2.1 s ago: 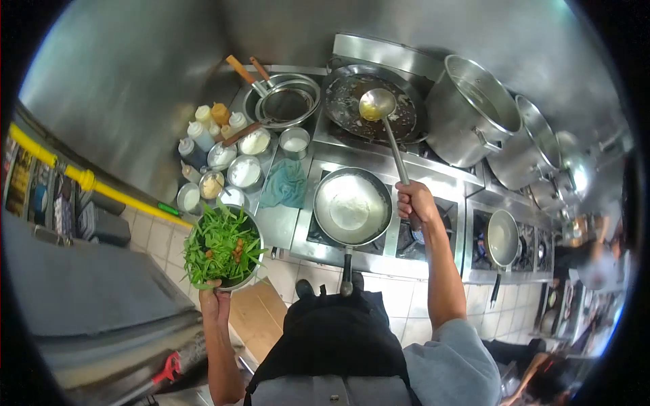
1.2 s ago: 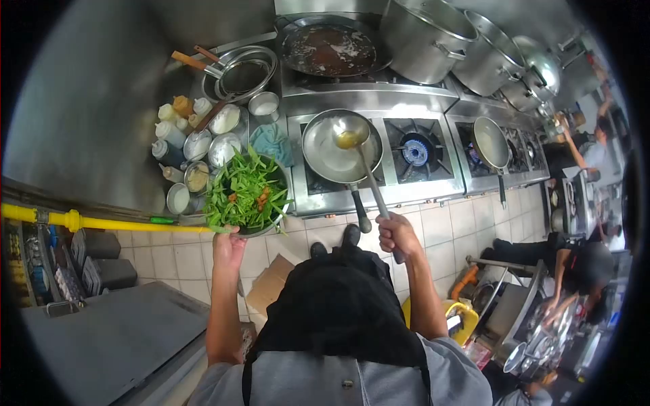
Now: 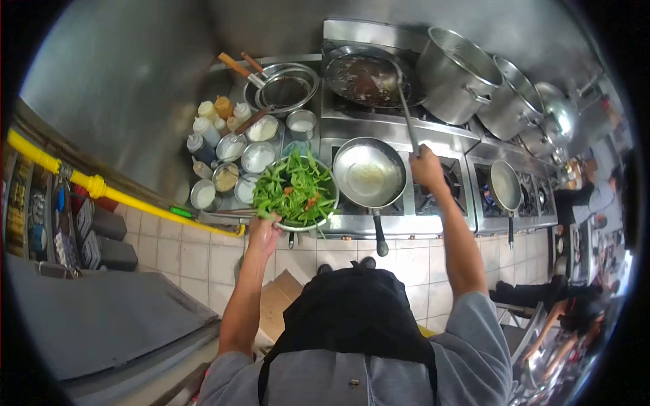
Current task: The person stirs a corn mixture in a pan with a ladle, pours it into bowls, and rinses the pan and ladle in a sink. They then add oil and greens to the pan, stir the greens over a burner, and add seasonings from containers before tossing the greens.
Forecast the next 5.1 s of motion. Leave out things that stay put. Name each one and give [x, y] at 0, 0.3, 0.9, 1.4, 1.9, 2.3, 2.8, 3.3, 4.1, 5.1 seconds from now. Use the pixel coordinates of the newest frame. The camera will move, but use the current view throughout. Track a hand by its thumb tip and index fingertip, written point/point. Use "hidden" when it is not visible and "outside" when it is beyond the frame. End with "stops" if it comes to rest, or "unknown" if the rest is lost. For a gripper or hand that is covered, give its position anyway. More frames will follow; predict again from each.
long steel ladle: [405, 110] [417, 105] [419, 198] [429, 214] [430, 217] [436, 220] [444, 272] [459, 303] [448, 312] [262, 322]
steel mixing bowl: [297, 193] [334, 151] [369, 144] [373, 121] [306, 142] [305, 161] stops
leafy greens: [295, 190] [334, 147] [381, 170] [376, 166] [376, 166] [376, 166] [411, 170] [455, 178] stops
black-handled frying pan: [370, 174] [370, 174] [370, 174] [370, 174] [370, 174] [370, 174] [400, 175] [448, 182] stops
left hand: [276, 212]/[272, 205] [320, 156]/[319, 156] [356, 145]/[359, 142] [359, 131]/[357, 128] [293, 157]/[290, 153] [360, 208]/[357, 216] [407, 231]/[402, 232] [447, 233]/[442, 232] [409, 192]/[409, 187] [289, 313]/[286, 306]
right hand: [413, 154]/[417, 151] [424, 168]/[432, 165] [415, 261]/[418, 259] [456, 275]/[457, 259] [431, 287]/[439, 274] [426, 281]/[430, 274] [436, 300]/[435, 300] [453, 329]/[453, 329] [446, 332]/[447, 334] [289, 309]/[289, 300]

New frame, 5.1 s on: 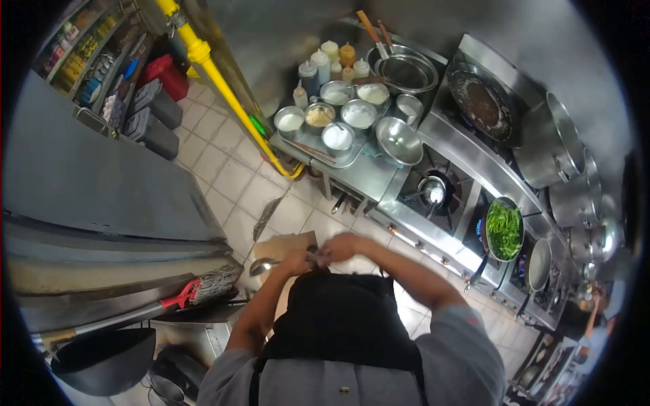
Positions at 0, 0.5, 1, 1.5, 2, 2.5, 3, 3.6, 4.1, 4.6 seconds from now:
long steel ladle: [284, 262] [228, 291] [208, 264] [209, 236] [214, 231] [209, 239] [207, 232] [226, 210] [240, 209] [229, 245]
small metal spoon: [338, 135] [338, 126] [337, 124] [337, 124] [315, 122] [296, 121] [299, 119] [457, 185] [410, 211] [324, 108]
left hand: [313, 267]/[313, 259] [209, 281]/[215, 290] [203, 250]/[210, 258] [208, 218]/[208, 230] [214, 219]/[213, 227] [207, 225]/[211, 238] [204, 217]/[208, 230] [231, 198]/[228, 208] [242, 196]/[241, 207] [228, 232]/[230, 241]
right hand: [321, 262]/[324, 254] [348, 132]/[349, 133] [361, 170]/[368, 174] [340, 158]/[351, 142] [315, 102]/[317, 100] [305, 110]/[302, 117] [315, 110]/[311, 115] [481, 190]/[479, 187] [422, 219]/[418, 219] [331, 101]/[331, 106]

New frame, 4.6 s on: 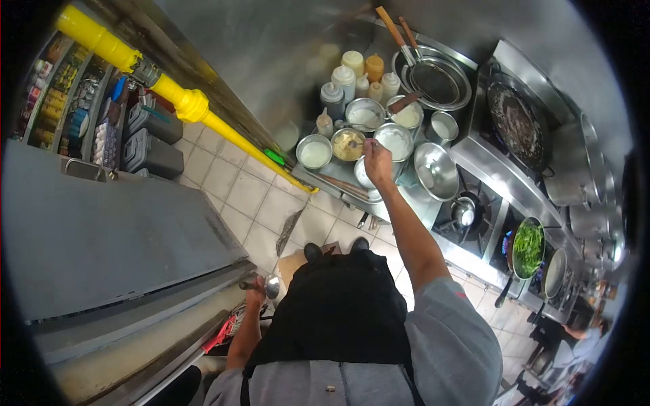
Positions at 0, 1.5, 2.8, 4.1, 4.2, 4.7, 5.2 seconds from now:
long steel ladle: [262, 286] [253, 253] [275, 258] [566, 327] [587, 311] [618, 239] [616, 223]
small metal spoon: [357, 144] [500, 212] [329, 145] hidden hidden hidden hidden
left hand: [260, 274]/[262, 280] [260, 242]/[254, 249] [274, 253]/[270, 264] [457, 292]/[454, 289] [476, 289]/[471, 287] [496, 279]/[488, 283] [481, 289]/[473, 291]
right hand: [367, 139]/[366, 141] [518, 232]/[515, 224] [320, 159]/[329, 149] [541, 351]/[537, 348] [563, 342]/[559, 339] [612, 258]/[610, 265] [613, 236]/[613, 242]

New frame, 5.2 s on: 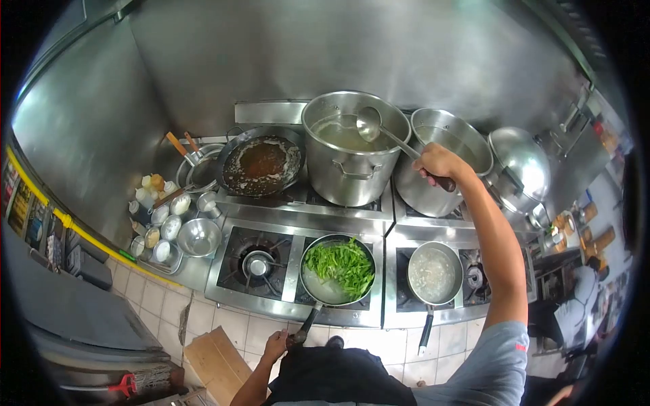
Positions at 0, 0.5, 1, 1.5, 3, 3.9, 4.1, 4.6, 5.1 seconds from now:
long steel ladle: [400, 144] [395, 146] [425, 187] [351, 307] [348, 315] [342, 309] [337, 308] [348, 313] [343, 296]
leafy greens: [340, 266] [340, 266] [340, 266] [340, 266] [328, 282] [329, 272] [331, 266] [331, 267] [330, 272]
left hand: [285, 328]/[288, 333] [273, 326]/[279, 332] [273, 325]/[277, 332] [296, 330]/[298, 336] [324, 322]/[322, 325] [320, 316]/[318, 322] stops
right hand: [416, 163]/[424, 169] [415, 155]/[411, 164] [433, 205]/[426, 216] [349, 347]/[355, 337] [352, 355]/[358, 337] [350, 360]/[357, 337] [347, 358]/[355, 335] [362, 362]/[367, 338] [339, 334]/[350, 313]

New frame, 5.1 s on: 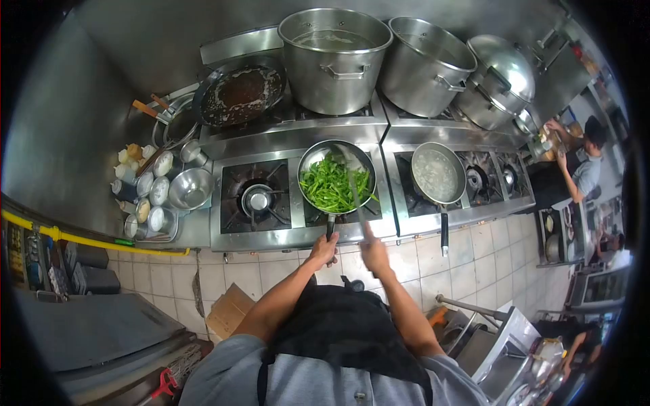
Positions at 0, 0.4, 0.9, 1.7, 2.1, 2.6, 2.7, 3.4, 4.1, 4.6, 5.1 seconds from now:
long steel ladle: [357, 203] [376, 226] [359, 223] [366, 220] [365, 224] [354, 217] [366, 213] [399, 225] [360, 207] [365, 211] [365, 211]
steel mixing bowl: [191, 189] [191, 189] [191, 189] [191, 189] [191, 189] [191, 189] [191, 189] [191, 189] [191, 189] [191, 189] [308, 159]
left hand: [337, 230]/[335, 238] [335, 229]/[332, 240] [336, 229]/[333, 238] [336, 228]/[333, 238] [336, 229]/[332, 238] [335, 229]/[331, 239] [332, 228]/[330, 238] [358, 241]/[352, 242] [340, 231]/[342, 237] [205, 203]/[202, 194] [273, 172]/[280, 163]
right hand: [363, 244]/[368, 220] [408, 270]/[401, 243] [386, 265]/[384, 239] [394, 266]/[388, 239] [395, 270]/[390, 243] [390, 257]/[380, 233] [399, 257]/[389, 233] [447, 267]/[436, 244] [382, 258]/[374, 231] [396, 258]/[413, 241] [383, 344]/[389, 339]

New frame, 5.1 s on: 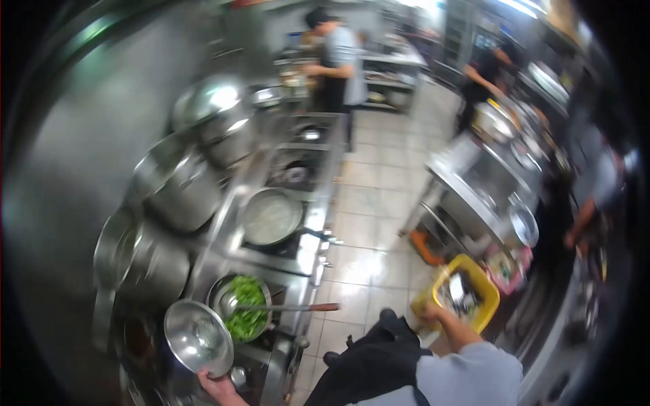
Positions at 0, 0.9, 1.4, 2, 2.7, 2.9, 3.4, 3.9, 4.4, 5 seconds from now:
steel mixing bowl: [199, 338] [473, 169] [504, 175] [496, 173] [485, 155] [483, 148] [477, 156] [310, 140] [261, 102] [261, 102]
left hand: [199, 366]/[196, 358] [464, 161]/[464, 158] [506, 168]/[507, 167] [497, 160]/[496, 158] [481, 138]/[479, 136] [478, 134]/[476, 132] [469, 147]/[467, 145] [301, 121]/[299, 120] [306, 95]/[306, 99] [366, 152]/[361, 154]
right hand: [417, 310]/[413, 303] [510, 195]/[511, 200] [515, 168]/[513, 168] [508, 159]/[504, 160] [510, 194]/[510, 195] [510, 193]/[511, 194] [505, 194]/[506, 196] [462, 171]/[464, 174] [419, 143]/[420, 145] [385, 171]/[384, 173]

